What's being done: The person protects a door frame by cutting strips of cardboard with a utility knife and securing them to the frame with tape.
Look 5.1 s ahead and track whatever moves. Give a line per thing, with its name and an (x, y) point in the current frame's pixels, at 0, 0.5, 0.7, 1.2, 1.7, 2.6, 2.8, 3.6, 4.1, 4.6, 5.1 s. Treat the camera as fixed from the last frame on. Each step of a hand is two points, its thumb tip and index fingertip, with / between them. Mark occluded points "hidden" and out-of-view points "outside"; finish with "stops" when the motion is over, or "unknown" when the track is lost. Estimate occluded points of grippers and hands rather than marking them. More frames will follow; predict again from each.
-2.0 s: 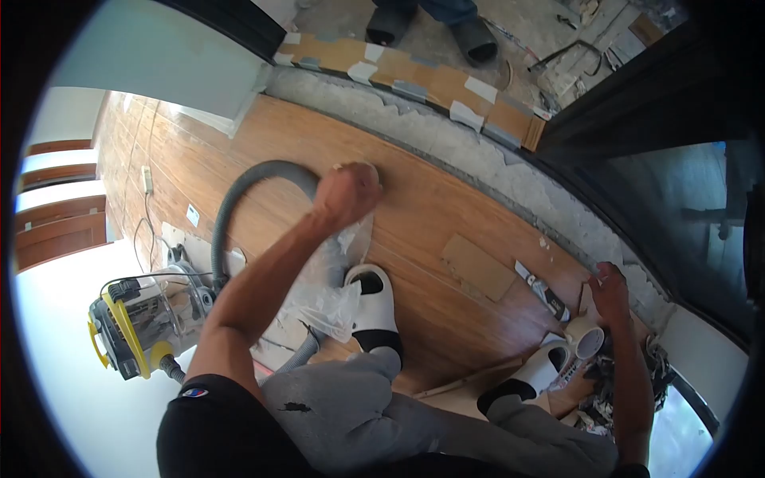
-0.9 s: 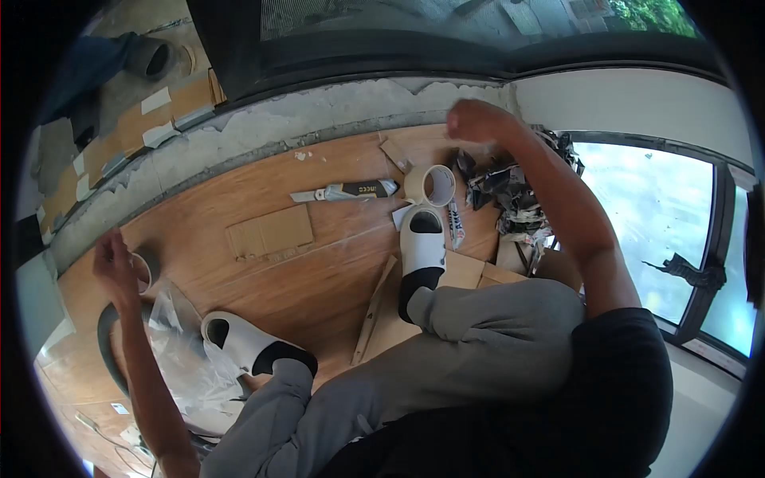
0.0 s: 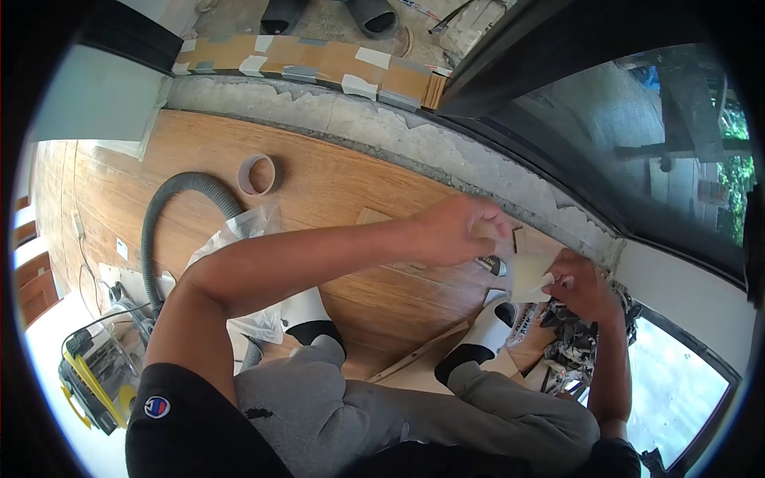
white masking tape roll: (532, 277) (480, 245) (477, 240) (458, 244) (450, 233) (374, 175) (317, 183) (323, 213) stops
strip of white masking tape: hidden hidden hidden hidden (489, 217) (493, 236) (480, 209) (408, 135) (421, 115) (425, 113) (429, 109)
left hand: (492, 251)/(498, 239) (496, 258)/(483, 246) (496, 233)/(476, 227) (474, 240)/(464, 219) (471, 213)/(474, 203) (383, 158)/(386, 147) (350, 200)/(369, 157) (403, 133)/(398, 137) (418, 111)/(414, 114) (427, 101)/(422, 112) (425, 103)/(413, 116)
right hand: (549, 289)/(551, 280) (529, 268)/(527, 220) (496, 242)/(507, 217) (487, 238)/(497, 239) (480, 220)/(496, 182) (496, 218)/(498, 204) (478, 211)/(476, 181) (405, 130)/(432, 107) (420, 113)/(423, 123) (430, 106)/(428, 116) (431, 105)/(424, 118)

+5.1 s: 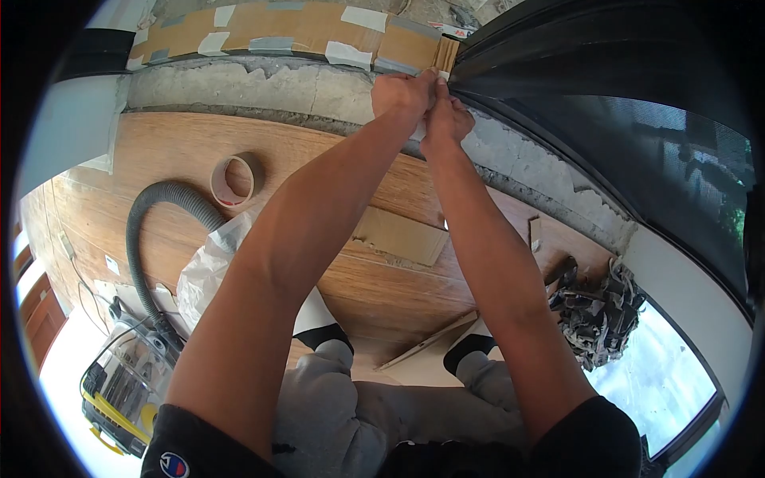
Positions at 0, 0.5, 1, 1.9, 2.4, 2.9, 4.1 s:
left hand: (434, 74)/(417, 90) (422, 74)/(424, 68) (423, 84)/(438, 72) (431, 86)/(434, 74) (430, 89)/(437, 75) (427, 87)/(439, 73) (425, 109)/(431, 65)
right hand: (441, 78)/(432, 92) (434, 93)/(432, 104) (429, 90)/(428, 101) (427, 93)/(428, 100) (425, 94)/(426, 100) (456, 122)/(458, 132) (499, 256)/(497, 252)

